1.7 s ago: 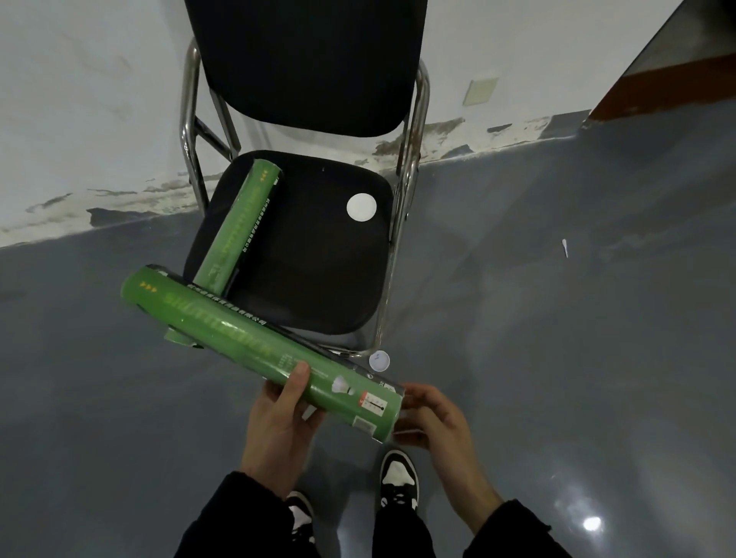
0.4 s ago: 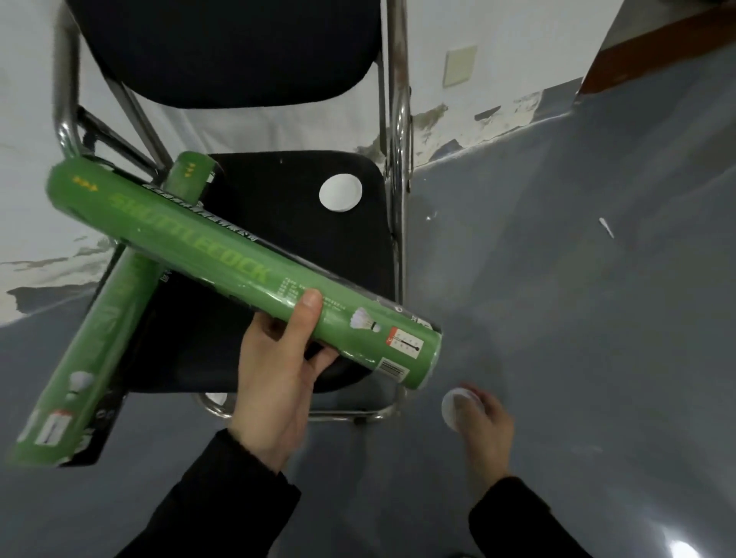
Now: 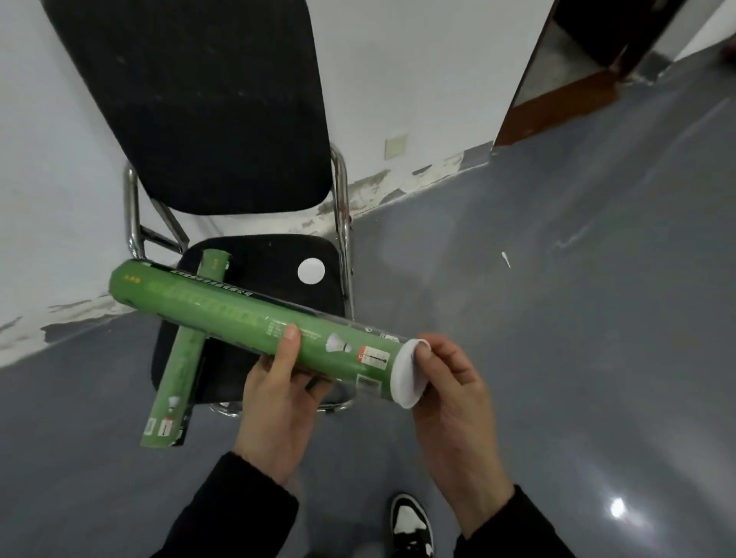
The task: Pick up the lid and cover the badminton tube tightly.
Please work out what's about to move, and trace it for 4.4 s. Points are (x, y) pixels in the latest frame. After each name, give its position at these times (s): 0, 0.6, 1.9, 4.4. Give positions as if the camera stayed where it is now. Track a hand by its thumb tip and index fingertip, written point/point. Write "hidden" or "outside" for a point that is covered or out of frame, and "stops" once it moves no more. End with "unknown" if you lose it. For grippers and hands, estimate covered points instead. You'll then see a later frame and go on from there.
green shuttlecock tube: (262, 330) (270, 294) (159, 324) hidden
round white lid: (408, 373) (459, 321) hidden hidden
left hand: (295, 329)/(311, 322) (288, 282)/(323, 271) (217, 316)/(250, 301) unknown
right hand: (418, 350)/(412, 343) (482, 286)/(466, 268) (381, 322)/(377, 248) unknown

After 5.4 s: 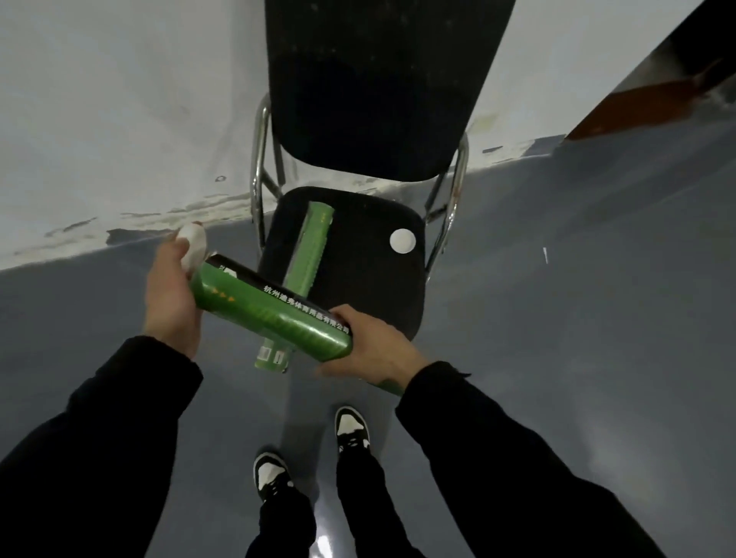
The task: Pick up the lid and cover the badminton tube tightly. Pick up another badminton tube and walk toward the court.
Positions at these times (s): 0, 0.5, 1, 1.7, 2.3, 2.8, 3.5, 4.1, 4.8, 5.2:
green shuttlecock tube: (301, 323) (340, 309) (334, 316) (338, 321) (337, 324) (341, 326) (359, 288) (352, 280) stops
green and gray shuttlecock tube: (300, 276) (300, 276) (300, 276) (300, 276) (300, 276) (300, 276) (301, 275) (300, 275) (291, 271) (272, 283)
round white lid: (191, 245) (215, 253) (251, 245) (264, 259) (266, 263) (279, 258) hidden hidden hidden hidden
round white lid: (403, 240) (403, 240) (403, 240) (403, 240) (403, 240) (403, 240) (403, 240) (401, 240) (392, 264) (393, 270)
left hand: (182, 240)/(195, 227) (203, 247)/(221, 230) (239, 247)/(256, 227) (242, 258)/(267, 241) (243, 270)/(264, 247) (254, 258)/(262, 239) (297, 326)/(270, 306) (296, 340)/(260, 305) (294, 343)/(256, 308) (286, 368)/(238, 331)
right hand: (318, 371)/(324, 321) (345, 350)/(355, 303) (345, 354)/(357, 307) (347, 367)/(355, 320) (343, 369)/(351, 325) (350, 373)/(362, 328) (345, 268)/(365, 271) (383, 252)/(395, 237) (388, 278)/(393, 277) (351, 273)/(354, 260)

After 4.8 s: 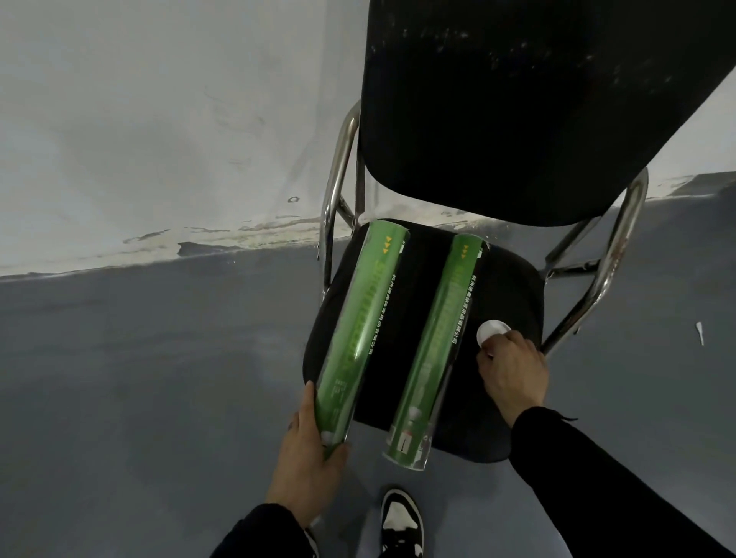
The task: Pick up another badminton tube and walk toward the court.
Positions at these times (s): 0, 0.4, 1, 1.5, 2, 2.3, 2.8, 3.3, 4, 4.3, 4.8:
green and gray shuttlecock tube: (358, 334) (329, 356) hidden hidden hidden hidden hidden hidden hidden hidden hidden
left hand: (348, 440)/(306, 379) (330, 495)/(273, 422) outside unknown
right hand: (486, 355)/(493, 354) (445, 361)/(450, 341) unknown

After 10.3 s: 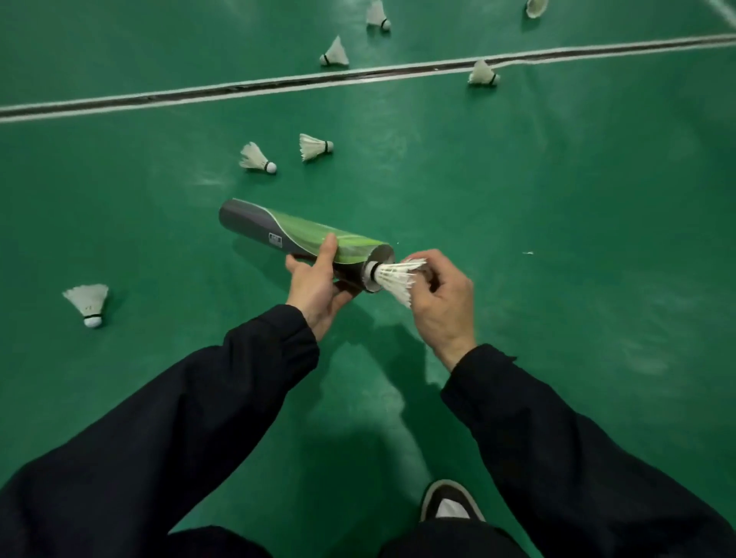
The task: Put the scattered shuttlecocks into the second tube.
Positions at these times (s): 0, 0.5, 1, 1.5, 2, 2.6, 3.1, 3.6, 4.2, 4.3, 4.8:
green and gray shuttlecock tube: (306, 242) (248, 235) (81, 252) outside outside outside outside outside (160, 226) (177, 216) (211, 162)
white feather shuttlecock: (397, 277) (327, 262) hidden hidden hidden hidden hidden hidden hidden hidden hidden
white feather shuttlecock: (89, 304) (89, 304) (89, 304) (87, 303) (85, 303) (25, 318) (11, 348) hidden hidden hidden hidden
white feather shuttlecock: (320, 240) (320, 240) (320, 240) (320, 240) (320, 240) (320, 240) (320, 240) (320, 240) (319, 256) (303, 224) hidden
left hand: (335, 239)/(302, 253) (272, 228)/(259, 242) (103, 251)/(97, 262) outside outside outside outside outside (189, 222)/(157, 244) (205, 211)/(175, 234) (229, 153)/(213, 180)
right hand: (415, 273)/(403, 271) (307, 290)/(316, 274) (132, 327)/(127, 305) (42, 327)/(36, 329) (51, 321)/(49, 300) (1, 311)/outside outside (95, 287)/(85, 286) (319, 255)/(324, 248) (305, 230)/(305, 226) (244, 203)/(229, 184)

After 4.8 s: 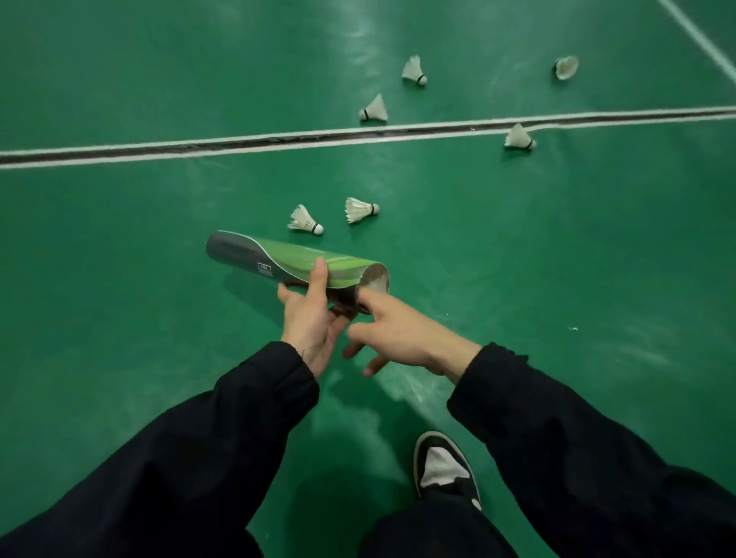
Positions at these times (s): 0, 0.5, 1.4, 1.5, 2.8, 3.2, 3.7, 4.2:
green and gray shuttlecock tube: (299, 267) (240, 226) (216, 181) (226, 184) (249, 193) (213, 202) (206, 213) (232, 198)
white feather shuttlecock: (360, 209) (360, 209) (354, 205) (346, 191) hidden hidden hidden hidden
white feather shuttlecock: (305, 221) (305, 221) (305, 221) (305, 221) (305, 221) (305, 221) (300, 219) (305, 179)
left hand: (323, 266)/(294, 277) (270, 213)/(238, 242) (240, 173)/(204, 193) (252, 178)/(217, 196) (270, 180)/(247, 207) (229, 187)/(214, 215) (224, 203)/(206, 226) (243, 185)/(234, 206)
right hand: (352, 331)/(330, 303) (352, 226)/(337, 231) (358, 204)/(355, 206) (346, 193)/(343, 191) (306, 219)/(287, 209) (293, 185)/(283, 185) (311, 225)/(284, 212) (304, 188)/(303, 185)

